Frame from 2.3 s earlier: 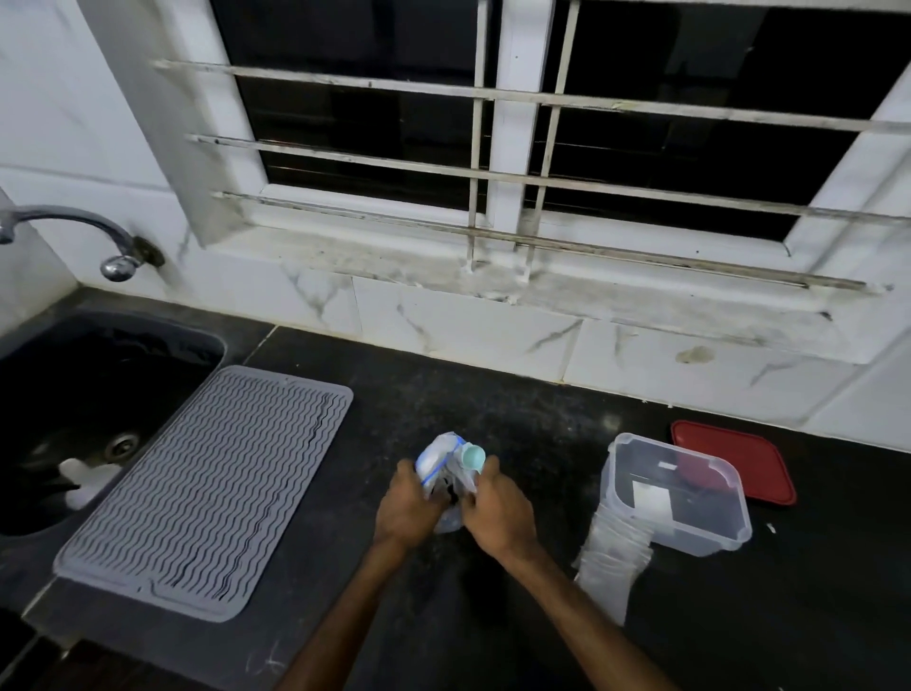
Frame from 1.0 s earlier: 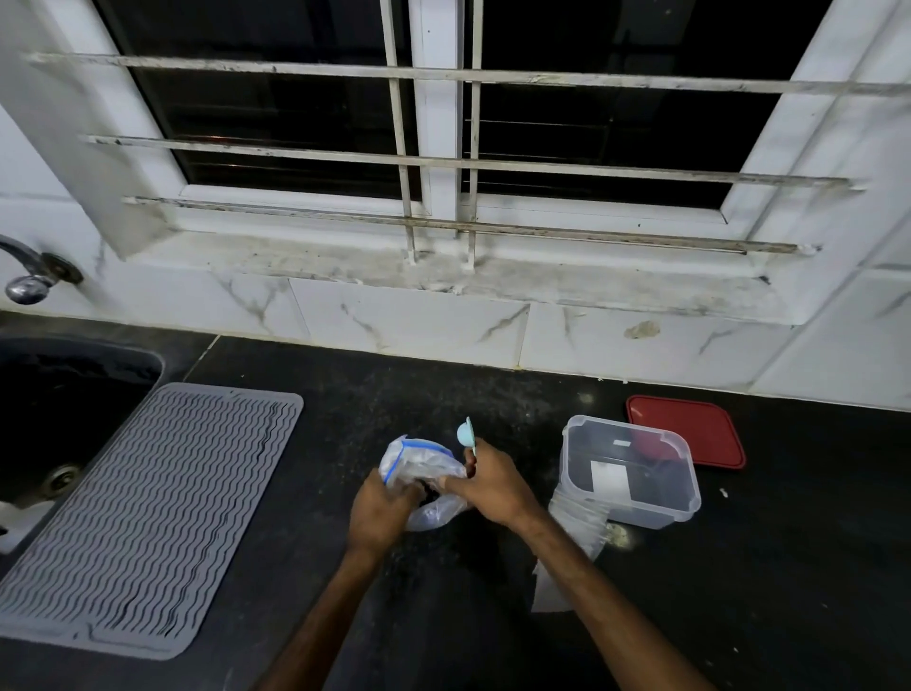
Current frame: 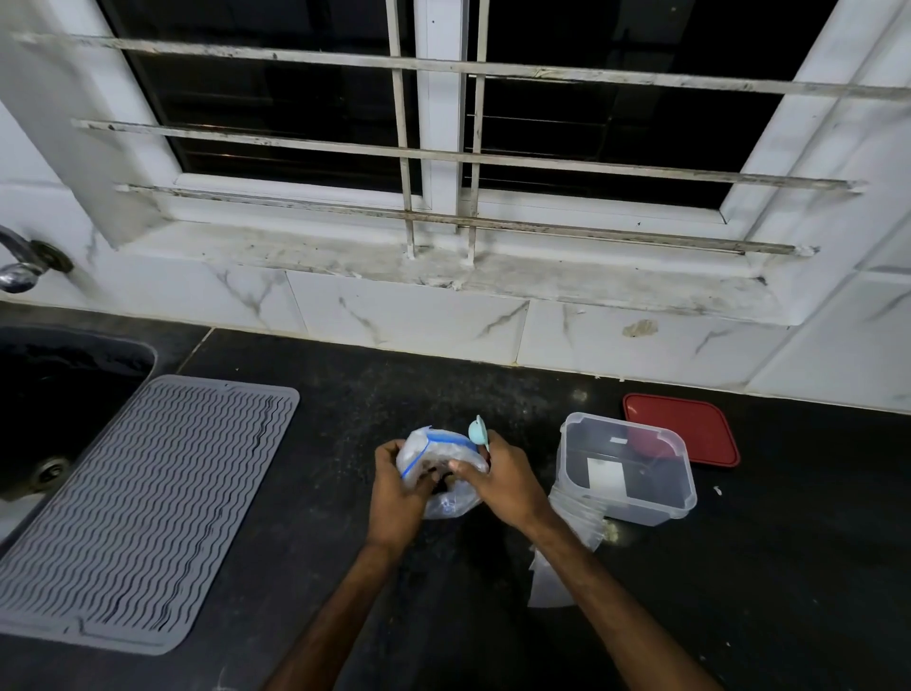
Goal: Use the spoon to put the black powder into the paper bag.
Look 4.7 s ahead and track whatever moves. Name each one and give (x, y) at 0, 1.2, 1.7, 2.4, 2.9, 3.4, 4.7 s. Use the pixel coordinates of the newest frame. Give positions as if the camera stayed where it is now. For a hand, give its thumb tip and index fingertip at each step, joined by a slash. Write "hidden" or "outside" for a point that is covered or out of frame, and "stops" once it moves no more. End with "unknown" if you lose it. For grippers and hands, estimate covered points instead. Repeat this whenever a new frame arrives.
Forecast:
plastic bag with blue zip strip: (440, 470) (434, 464) (444, 470) (442, 477) (440, 480) (442, 490) (440, 469)
small teal measuring spoon: (478, 433) (469, 444) (458, 470) (451, 488) (453, 485) (498, 480) (595, 536)
small translucent white sachet: (551, 584) (551, 584) (551, 584) (551, 584) (551, 584) (551, 584) (587, 624)
left hand: (436, 473)/(412, 448) (425, 458)/(441, 461) (441, 470)/(455, 475) (430, 471)/(451, 482) (431, 481)/(448, 490) (440, 480)/(428, 495) (565, 585)/(559, 572)
right hand: (452, 459)/(466, 447) (482, 453)/(481, 461) (471, 492)/(466, 453) (466, 496)/(468, 505) (464, 493)/(467, 500) (513, 493)/(508, 498) (616, 544)/(617, 549)

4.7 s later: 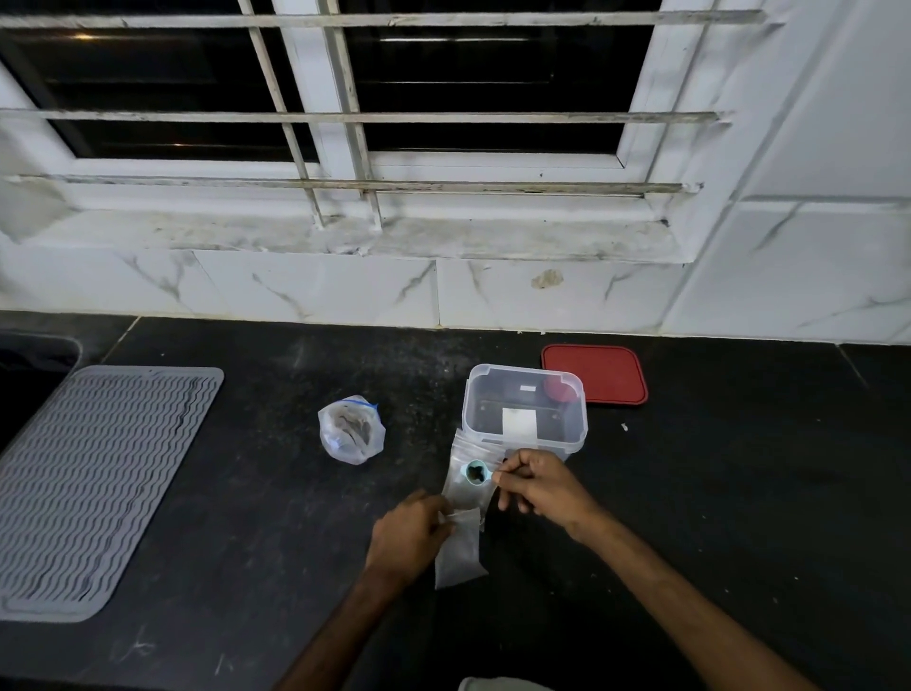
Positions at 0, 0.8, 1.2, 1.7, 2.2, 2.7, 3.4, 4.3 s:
plastic bag with blue zip strip: (352, 430) (352, 430) (352, 430) (352, 430) (334, 443) (340, 450) stops
small teal measuring spoon: (478, 473) (464, 483) (472, 464) (403, 429) (343, 437) (351, 438) (356, 443) (355, 445)
small translucent white sachet: (460, 550) (460, 512) (461, 508) (451, 498) stops
left hand: (457, 521)/(455, 511) (454, 509)/(457, 501) (453, 501)/(462, 483) (351, 437)/(300, 453) (325, 452)/(324, 463) (315, 451)/(331, 452) (326, 440)/(336, 446) (336, 440)/(337, 452)
right hand: (496, 478)/(500, 483) (476, 490)/(480, 485) (488, 468)/(490, 469) (418, 433)/(422, 435) (344, 436)/(350, 435) (361, 437)/(367, 429) (362, 443)/(370, 435) (365, 447)/(372, 433)

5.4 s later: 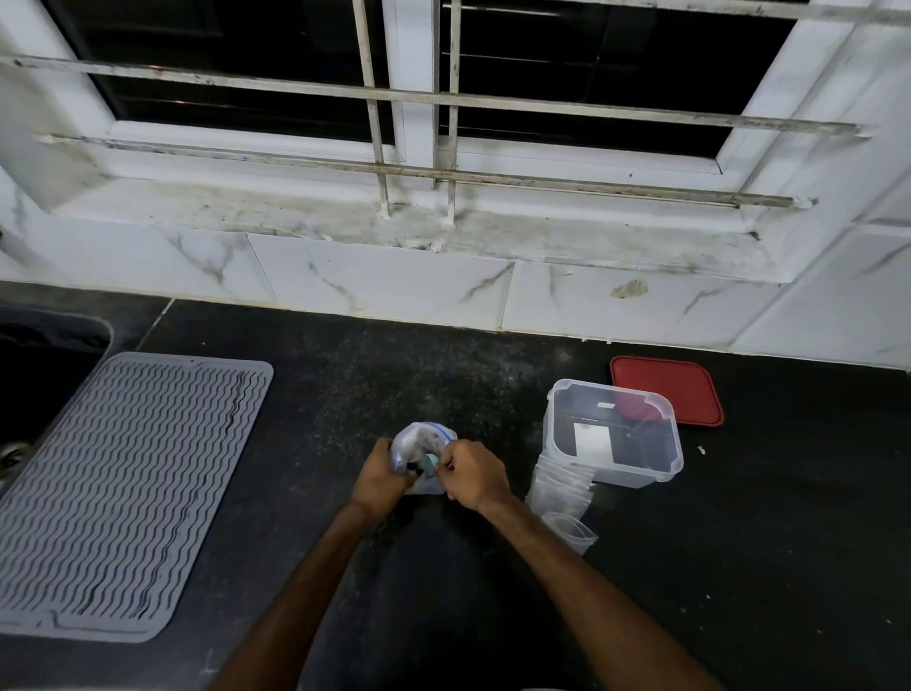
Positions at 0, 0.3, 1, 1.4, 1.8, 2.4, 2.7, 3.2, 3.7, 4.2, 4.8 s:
plastic bag with blue zip strip: (423, 456) (414, 457) (415, 463) (414, 466) (415, 466) (415, 465) (413, 470) (413, 469) (412, 467) (401, 472) (401, 472)
small teal measuring spoon: (431, 463) (427, 460) (417, 459) (424, 466) (428, 470) (426, 477) (425, 475) (430, 464) (490, 442) (584, 491) (586, 521)
left hand: (419, 477)/(408, 455) (411, 465)/(411, 460) (407, 490)/(388, 458) (430, 484)/(387, 460) (430, 482)/(388, 456) (408, 472)/(405, 462) (405, 479)/(387, 461) (416, 476)/(386, 460) (406, 466)/(368, 456) (562, 534)/(557, 495) (568, 537)/(564, 527)
right hand: (441, 465)/(440, 471) (438, 465)/(441, 454) (432, 476)/(426, 455) (435, 467)/(433, 464) (434, 474)/(434, 475) (436, 477)/(434, 492) (433, 476)/(434, 491) (443, 468)/(443, 476) (507, 451)/(501, 456) (601, 500)/(597, 509) (602, 528)/(603, 536)

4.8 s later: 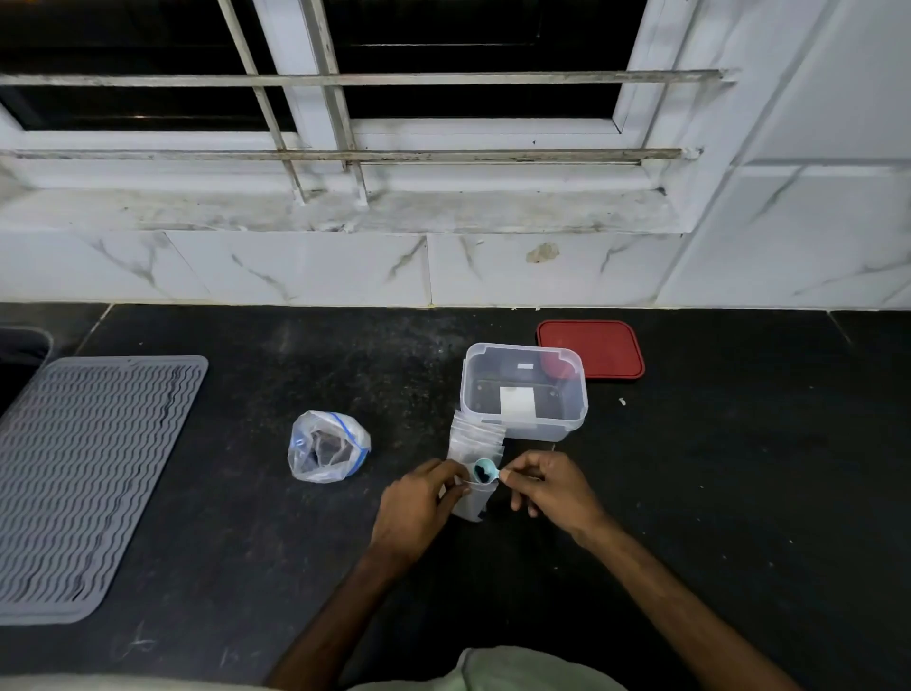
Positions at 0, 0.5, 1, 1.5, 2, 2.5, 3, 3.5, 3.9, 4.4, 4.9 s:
small teal measuring spoon: (487, 470) (481, 466) (483, 453) (446, 441) (324, 454) (331, 450) (334, 455) (333, 452) (338, 439) (334, 439) hidden
left hand: (469, 486)/(467, 478) (465, 483)/(465, 472) (464, 484)/(463, 464) (386, 444)/(368, 430) (299, 461)/(288, 469) (300, 448)/(307, 434) (306, 446)/(310, 436) (329, 455)/(310, 434) (314, 451)/(309, 429) (310, 436)/(303, 433) (302, 435)/(300, 431)
right hand: (501, 474)/(503, 482) (489, 475)/(489, 466) (498, 454)/(497, 459) (463, 441)/(460, 442) (329, 447)/(336, 445) (343, 436)/(348, 447) (341, 445)/(347, 461) (346, 443)/(346, 456) (348, 445)/(352, 427) (343, 449)/(345, 432) (344, 431)/(353, 435)

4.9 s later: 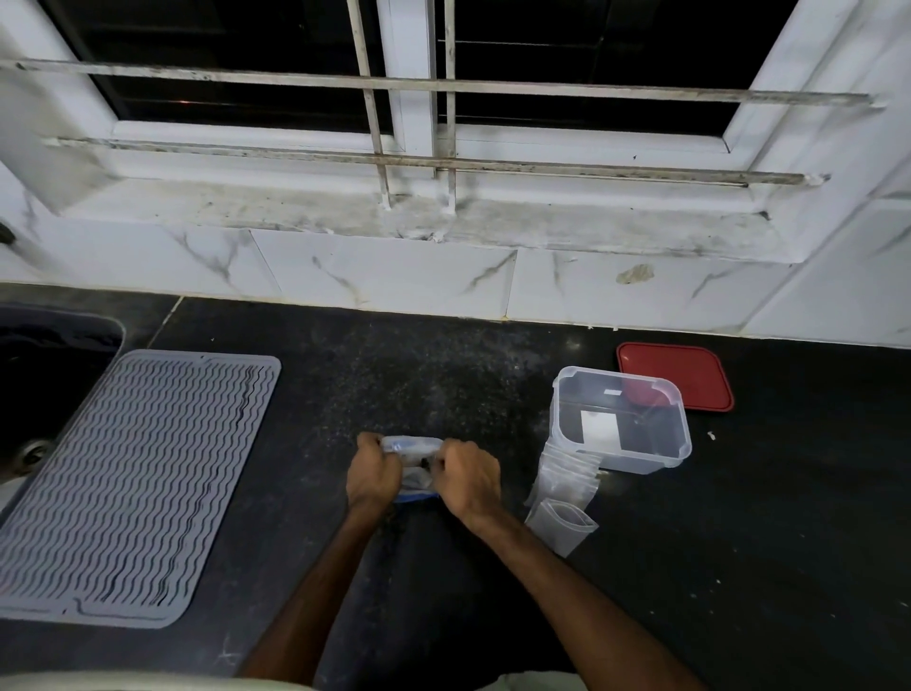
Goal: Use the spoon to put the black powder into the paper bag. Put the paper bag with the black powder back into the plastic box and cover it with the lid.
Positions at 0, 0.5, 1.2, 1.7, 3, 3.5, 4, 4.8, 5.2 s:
plastic bag with blue zip strip: (413, 467) (419, 470) (416, 466) (416, 469) (450, 442) (460, 435) stops
small teal measuring spoon: hidden hidden (429, 467) (429, 458) (504, 446) (577, 472) (581, 505) (602, 489) (633, 500)
left hand: (389, 451)/(384, 446) (431, 457)/(422, 457) (399, 448)/(407, 445) (388, 447)/(390, 448) (429, 431)/(410, 431) (555, 494)/(541, 477) (558, 520)/(558, 509) (546, 517)/(554, 515) (548, 514)/(551, 487)
right hand: (433, 451)/(439, 455) (437, 451)/(443, 450) (438, 457)/(439, 462) (446, 456)/(444, 465) (521, 444)/(518, 451) (594, 463)/(595, 474) (597, 496)/(596, 506) (626, 496)/(619, 496) (651, 508)/(655, 504)

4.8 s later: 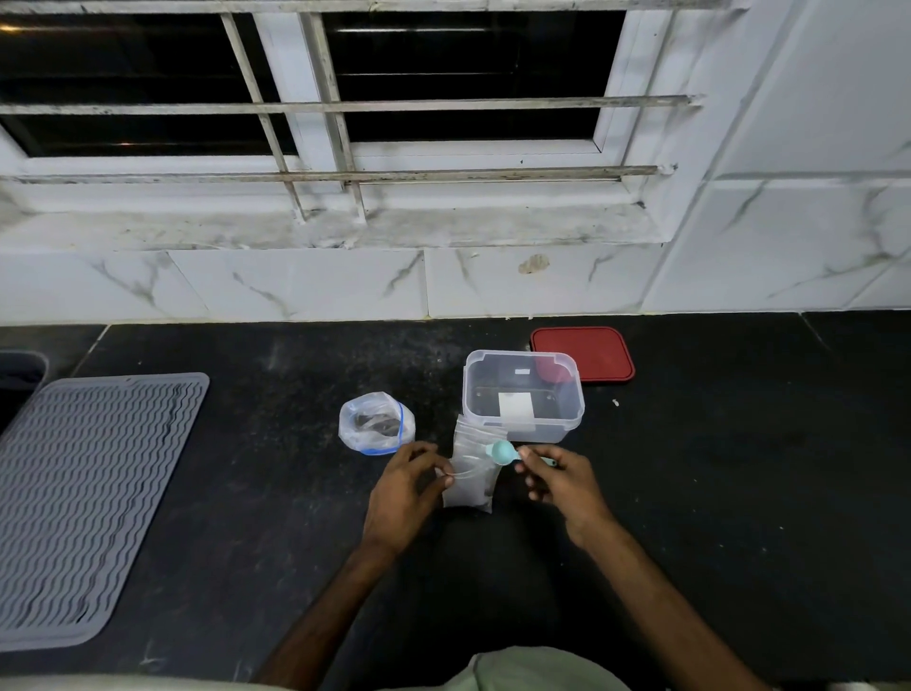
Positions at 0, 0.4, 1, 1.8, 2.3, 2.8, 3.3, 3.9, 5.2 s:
small teal measuring spoon: (504, 453) (544, 466) (555, 459) stops
small translucent white sachet: (468, 483) (462, 481) (479, 471) (472, 444) (517, 358) (502, 402) (504, 395) (504, 395) hidden
small translucent white sachet: (475, 475) (475, 475) (475, 475) (475, 475) (475, 475) (475, 475) (478, 475) (540, 361) (511, 406)
stack of translucent white sachets: (478, 437) (478, 437) (478, 437) (478, 437) (478, 437) (478, 437) (478, 437) (478, 437) (465, 397)
left hand: (451, 483)/(454, 478) (450, 479)/(449, 453) (466, 462)/(461, 464) (451, 424)/(448, 425) (455, 385)/(451, 370) (463, 452)/(458, 442) (472, 460)/(460, 455) (475, 369)/(477, 366) (484, 404)/(488, 398)
right hand: (521, 455)/(517, 457) (557, 469)/(561, 466) (475, 468)/(474, 451) (478, 427)/(489, 429) (521, 350)/(524, 354) (505, 394)/(514, 397) (511, 438)/(518, 437) (550, 363)/(546, 363) (511, 410)/(515, 407)

